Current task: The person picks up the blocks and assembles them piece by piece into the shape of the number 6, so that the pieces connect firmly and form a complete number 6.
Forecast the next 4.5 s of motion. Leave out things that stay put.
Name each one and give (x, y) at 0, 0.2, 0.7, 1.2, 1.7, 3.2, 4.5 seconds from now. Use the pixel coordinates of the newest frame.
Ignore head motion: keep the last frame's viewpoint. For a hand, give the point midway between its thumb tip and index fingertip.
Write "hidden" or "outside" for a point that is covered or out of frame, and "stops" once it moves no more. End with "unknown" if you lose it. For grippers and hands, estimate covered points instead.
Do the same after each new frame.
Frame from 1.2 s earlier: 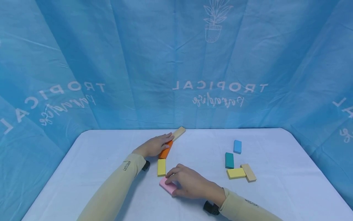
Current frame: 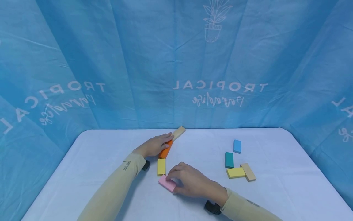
right hand: (166, 185) (169, 183) (180, 176) (193, 170) (206, 163) (224, 157) (223, 159)

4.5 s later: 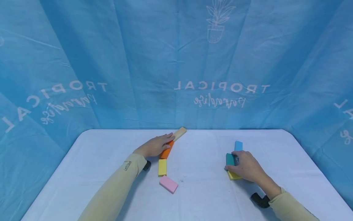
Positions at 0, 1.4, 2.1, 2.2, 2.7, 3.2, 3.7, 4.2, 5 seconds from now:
teal block: (231, 161) (219, 164) (209, 173) (207, 174) (202, 181) (197, 186) (193, 189) stops
right hand: (225, 160) (213, 162) (202, 172) (200, 173) (195, 179) (190, 184) (185, 188) (185, 189) (189, 188)

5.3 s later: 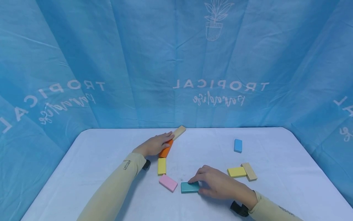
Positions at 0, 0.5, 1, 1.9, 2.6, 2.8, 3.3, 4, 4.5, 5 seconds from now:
right hand: (189, 187) (188, 185) (188, 183) (193, 179) (209, 171) (213, 169) (223, 167) (229, 170) (230, 174) (225, 171)

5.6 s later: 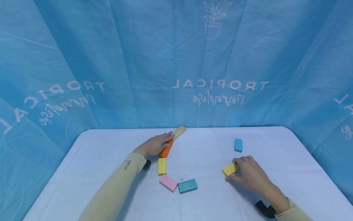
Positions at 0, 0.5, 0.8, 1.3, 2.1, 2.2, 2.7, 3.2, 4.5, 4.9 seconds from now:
yellow block: (231, 169) (230, 169) (229, 168) (225, 167) (215, 169) (213, 170) (209, 172) (206, 174) (203, 176) (203, 176)
right hand: (225, 169) (224, 169) (224, 167) (219, 166) (209, 168) (208, 168) (204, 171) (201, 174) (198, 177) (198, 177)

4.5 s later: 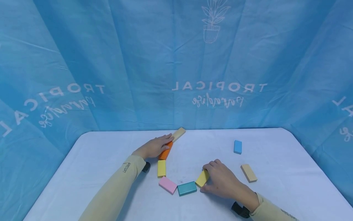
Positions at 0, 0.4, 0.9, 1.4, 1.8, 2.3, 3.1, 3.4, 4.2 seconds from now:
right hand: (198, 179) (197, 179) (198, 179) (206, 172) (215, 167) (227, 163) (236, 164) (237, 167) (241, 173)

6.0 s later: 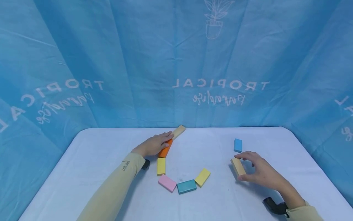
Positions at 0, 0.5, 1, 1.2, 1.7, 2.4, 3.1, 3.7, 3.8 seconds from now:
plain wooden block: (239, 168) (229, 164) (218, 162) (215, 160) (208, 160) (206, 160) stops
right hand: (230, 166) (222, 164) (212, 161) (208, 160) (201, 160) stops

